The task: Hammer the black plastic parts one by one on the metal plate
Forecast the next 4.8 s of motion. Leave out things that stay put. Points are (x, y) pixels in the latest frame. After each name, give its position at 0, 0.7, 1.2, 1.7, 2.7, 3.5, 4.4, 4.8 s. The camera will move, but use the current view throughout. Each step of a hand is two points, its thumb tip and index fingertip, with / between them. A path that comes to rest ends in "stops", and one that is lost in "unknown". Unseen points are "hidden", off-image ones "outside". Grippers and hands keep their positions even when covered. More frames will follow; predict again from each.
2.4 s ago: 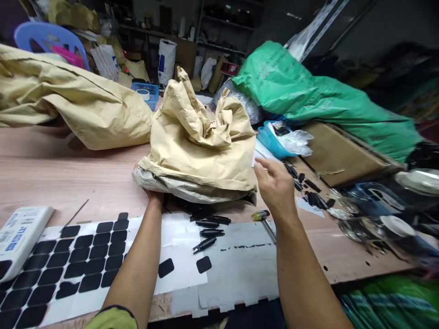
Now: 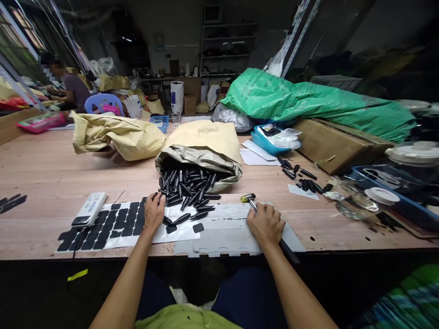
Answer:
small yellow-tipped hammer: (256, 209) (255, 211) (261, 222) (208, 250) (198, 253) (232, 227) stops
black plastic part: (181, 219) (181, 219) (178, 225) (186, 236) (185, 236) (177, 227) (194, 280) hidden
left hand: (162, 197)/(162, 193) (190, 219)/(183, 205) (180, 226)/(178, 223) (192, 242)/(188, 232) (189, 239)/(187, 236) (178, 227)/(178, 232) (200, 281)/(204, 272) (159, 225)/(158, 223)
right hand: (253, 209)/(257, 206) (254, 209)/(255, 206) (263, 226)/(267, 224) (210, 266)/(211, 250) (203, 268)/(202, 246) (237, 231)/(238, 225) stops

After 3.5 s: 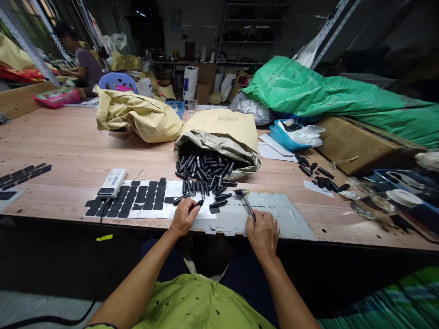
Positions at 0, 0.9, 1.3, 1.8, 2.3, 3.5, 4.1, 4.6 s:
small yellow-tipped hammer: (250, 210) (248, 209) (247, 209) (237, 222) (208, 227) (253, 207) stops
black plastic part: (197, 206) (214, 252) hidden hidden hidden hidden hidden hidden
black plastic part: (179, 200) (179, 200) (178, 201) (201, 210) (194, 210) (207, 230) hidden hidden
left hand: (198, 205)/(197, 210) (217, 254)/(220, 247) (177, 204)/(176, 201) (199, 213)/(198, 209) (198, 213)/(197, 211) (207, 233)/(203, 233) (208, 219)/(208, 219) (179, 193)/(177, 192)
right hand: (252, 215)/(252, 211) (249, 216)/(251, 209) (249, 216)/(251, 209) (236, 231)/(232, 221) (213, 238)/(208, 219) (257, 212)/(258, 208) stops

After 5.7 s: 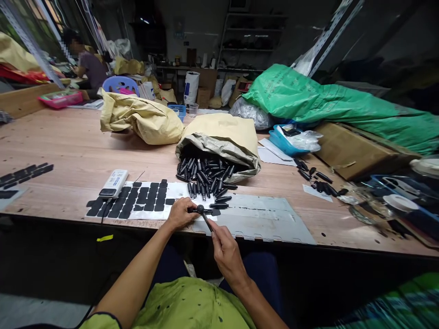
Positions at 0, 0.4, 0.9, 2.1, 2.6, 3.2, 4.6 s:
small yellow-tipped hammer: (209, 226) (216, 226) (253, 207) (253, 207) (253, 207) (220, 222) (254, 207)
black plastic part: (219, 207) (219, 207) (219, 207) (218, 205) (214, 208) (201, 210) (203, 210)
left hand: (198, 212)/(198, 211) (197, 213)/(198, 210) (199, 213)/(197, 210) (216, 208)/(216, 204) (214, 210)/(213, 207) (203, 212)/(205, 208) (203, 212)/(203, 210)
right hand: (215, 233)/(208, 218) (221, 233)/(214, 219) (257, 211)/(254, 203) (255, 211)/(254, 202) (255, 211)/(255, 205) (224, 228)/(218, 219) (256, 212)/(255, 204)

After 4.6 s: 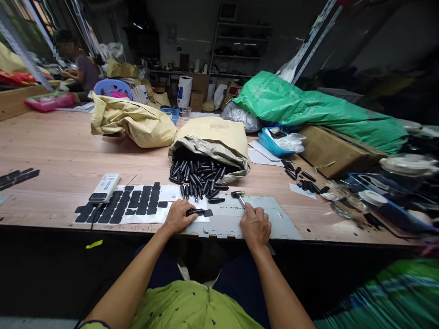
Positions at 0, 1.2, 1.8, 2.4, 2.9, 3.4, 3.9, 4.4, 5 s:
small yellow-tipped hammer: (245, 207) (245, 207) (244, 208) (246, 207) (208, 227) (203, 224) (217, 221) (244, 211) (243, 211)
black plastic part: (182, 191) (182, 191) (180, 194) (194, 212) (193, 211) (192, 210) (195, 213) (195, 214) (210, 267)
left hand: (196, 213)/(195, 212) (198, 210)/(198, 221) (181, 197)/(179, 196) (196, 215)/(194, 211) (195, 215)/(195, 211) (196, 215)/(194, 213) (196, 215)/(195, 212) (196, 217)/(194, 214) (211, 272)/(211, 263)
right hand: (246, 212)/(246, 204) (246, 211)/(247, 204) (246, 210)/(246, 204) (247, 211)/(247, 209) (211, 232)/(207, 222) (207, 229)/(201, 217) (221, 225)/(217, 215) (245, 215)/(244, 209) (246, 214)/(245, 207)

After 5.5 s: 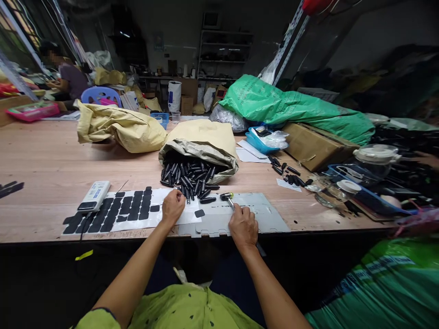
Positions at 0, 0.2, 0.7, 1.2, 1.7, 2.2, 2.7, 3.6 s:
small yellow-tipped hammer: (234, 209) (234, 208) (233, 208) (206, 220) (198, 225) (211, 217) (236, 206) (236, 207)
black plastic part: (177, 191) (177, 189) (180, 204) (186, 213) (184, 214) (187, 213) (187, 213) hidden
left hand: (182, 196)/(183, 198) (177, 191)/(177, 193) (181, 207)/(181, 205) (187, 216)/(187, 212) (187, 216)/(190, 213) (188, 216)/(190, 212) (189, 215)/(189, 213) (211, 206)/(211, 201)
right hand: (237, 212)/(235, 205) (236, 212)/(236, 205) (235, 212)/(235, 205) (211, 225)/(206, 218) (202, 229)/(196, 220) (215, 221)/(211, 212) (237, 209)/(237, 203) (236, 209)/(237, 203)

